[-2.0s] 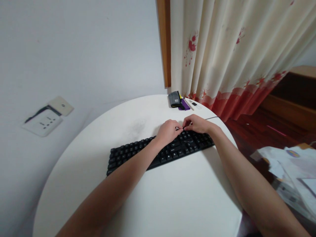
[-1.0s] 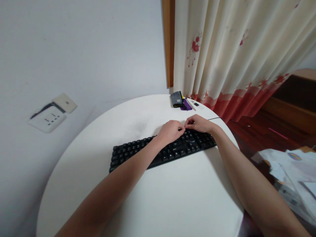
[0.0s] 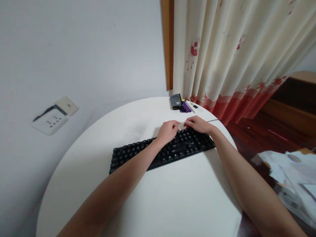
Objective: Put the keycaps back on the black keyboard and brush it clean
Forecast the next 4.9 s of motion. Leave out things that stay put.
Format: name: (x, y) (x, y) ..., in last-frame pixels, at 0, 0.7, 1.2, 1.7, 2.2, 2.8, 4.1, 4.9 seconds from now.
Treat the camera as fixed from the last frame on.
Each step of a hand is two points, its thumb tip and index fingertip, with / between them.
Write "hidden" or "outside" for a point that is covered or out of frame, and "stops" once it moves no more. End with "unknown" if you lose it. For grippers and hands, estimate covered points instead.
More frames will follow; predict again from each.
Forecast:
black keyboard: (164, 149) (164, 149) (164, 149) (164, 149) (170, 151) (195, 124) (196, 125) (190, 124)
left hand: (178, 125)/(182, 125) (180, 126)/(181, 130) (174, 117)/(177, 114) (114, 164)/(114, 148) (130, 171)/(118, 155) (170, 138)/(159, 125) (147, 184)/(147, 164) (164, 137)/(164, 127)
right hand: (185, 124)/(185, 128) (181, 129)/(183, 130) (182, 124)/(182, 129) (172, 125)/(171, 127) (175, 150)/(180, 136) (202, 125)/(203, 117) (153, 178)/(150, 162) (214, 113)/(217, 112)

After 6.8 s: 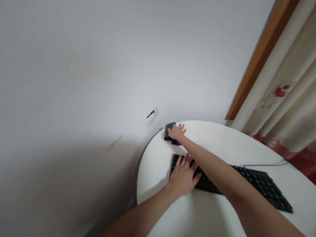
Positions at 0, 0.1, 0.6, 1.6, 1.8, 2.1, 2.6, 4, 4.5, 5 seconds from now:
black keyboard: (227, 180) (226, 181) (195, 165) (195, 157) (199, 158) (199, 158) (199, 158) (247, 166) (252, 159) (260, 164)
left hand: (202, 176)/(200, 163) (204, 179)/(202, 163) (177, 164)/(180, 153) (212, 161)/(211, 152) (230, 187)/(232, 172) (246, 222)/(257, 209) (184, 142)/(184, 140) (200, 165)/(201, 150) (196, 152)/(199, 146) (203, 151)/(200, 154)
right hand: (169, 129)/(174, 126) (176, 130)/(180, 127) (225, 165)/(225, 156) (227, 164)/(225, 155) (240, 161)/(239, 153) (237, 167)/(236, 157) (236, 164)/(233, 158) (276, 160)/(282, 163) unknown

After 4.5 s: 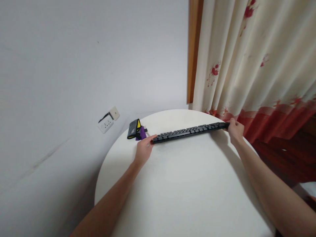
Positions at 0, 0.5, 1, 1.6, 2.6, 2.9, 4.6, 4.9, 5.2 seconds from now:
black keyboard: (191, 132) (190, 133) (188, 137) (187, 136) (193, 136) (190, 137) (184, 135) (186, 137) (193, 143)
left hand: (154, 142)/(157, 136) (157, 139)/(156, 143) (156, 137)/(158, 141) (156, 137)/(157, 143) (160, 140)/(159, 148) (158, 139)/(158, 147) unknown

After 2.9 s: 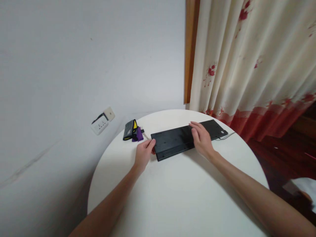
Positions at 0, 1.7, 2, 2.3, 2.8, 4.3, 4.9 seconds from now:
black keyboard: (187, 139) (181, 135) (183, 138) (189, 144) (191, 148) stops
cream toothbrush: (145, 136) (145, 136) (145, 136) (145, 136) (145, 136) hidden (180, 135)
right hand: (193, 130)/(188, 125) (213, 123)/(214, 124) (211, 124)/(214, 127) (213, 126)/(218, 128) (202, 132)/(204, 131) (199, 131)/(198, 131) (177, 143)/(179, 152)

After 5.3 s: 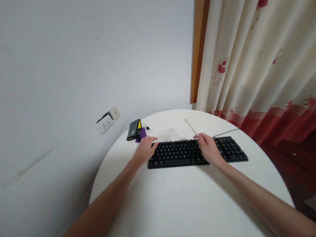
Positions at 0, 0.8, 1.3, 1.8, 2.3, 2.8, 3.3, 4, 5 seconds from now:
black keyboard: (197, 152) (206, 159) stops
cream toothbrush: (192, 128) (189, 139) (168, 153) (179, 150) (183, 148) (193, 146) (188, 146) (207, 141) (223, 136)
left hand: (158, 142)/(159, 140) (164, 153)/(166, 155) (163, 153)/(165, 154) (163, 153)/(165, 155) (164, 153)/(164, 155) (163, 156)/(164, 154) stops
right hand: (198, 136)/(193, 138) (201, 131)/(198, 135) (175, 143)/(175, 148) (186, 142)/(187, 146) (191, 140)/(191, 144) (202, 138)/(200, 140) (197, 137)/(197, 140) (214, 132)/(213, 136) (230, 128)/(228, 131)

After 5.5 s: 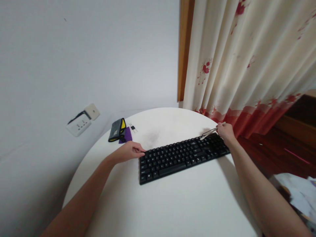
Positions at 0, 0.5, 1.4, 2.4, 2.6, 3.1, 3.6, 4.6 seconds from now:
cream toothbrush: (211, 132) (215, 131) hidden (225, 132) (225, 132) (217, 131) (213, 132) (204, 130)

